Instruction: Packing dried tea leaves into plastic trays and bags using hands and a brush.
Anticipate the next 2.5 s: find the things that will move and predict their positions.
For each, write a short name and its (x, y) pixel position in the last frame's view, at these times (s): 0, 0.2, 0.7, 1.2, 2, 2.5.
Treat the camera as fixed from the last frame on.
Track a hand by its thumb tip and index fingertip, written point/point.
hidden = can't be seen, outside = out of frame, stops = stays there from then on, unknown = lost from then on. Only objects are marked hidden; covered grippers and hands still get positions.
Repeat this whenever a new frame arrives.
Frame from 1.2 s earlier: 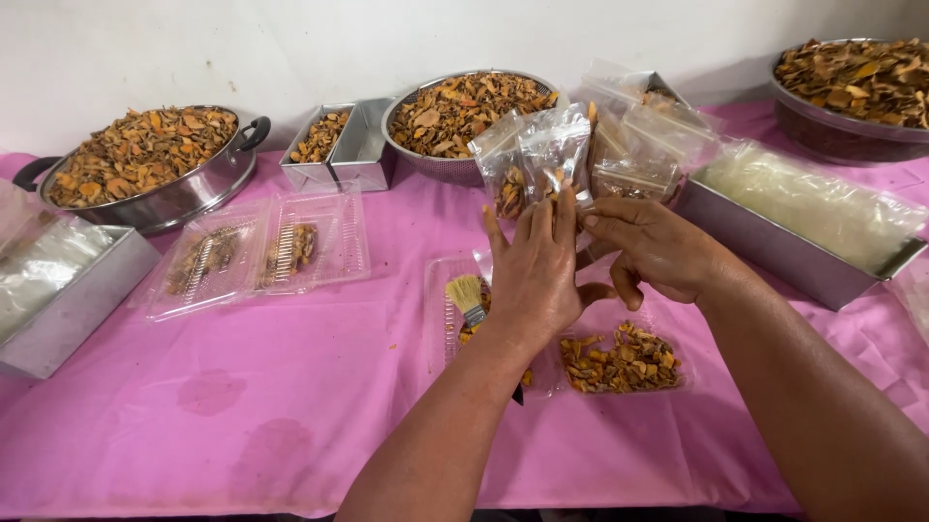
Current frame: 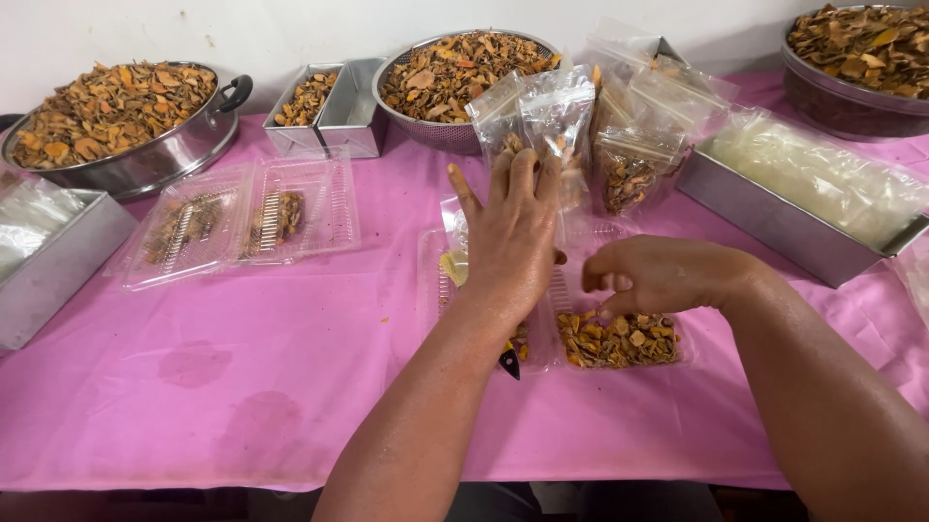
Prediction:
small clear zip bag: (530, 218) (534, 218) (588, 227) (577, 219) (565, 229) (577, 222)
pinch of dried tea leaves: hidden hidden hidden hidden (609, 300) (653, 229)
left hand: (524, 242)/(551, 165) (541, 244)/(552, 167) (637, 286)/(581, 193) (589, 258)/(567, 187) (579, 268)/(563, 190) (603, 273)/(581, 171)
right hand: (606, 316)/(596, 297) (596, 286)/(581, 262) (608, 224)/(599, 196) (620, 222)/(607, 202) (617, 315)/(591, 312) (673, 227)/(661, 214)

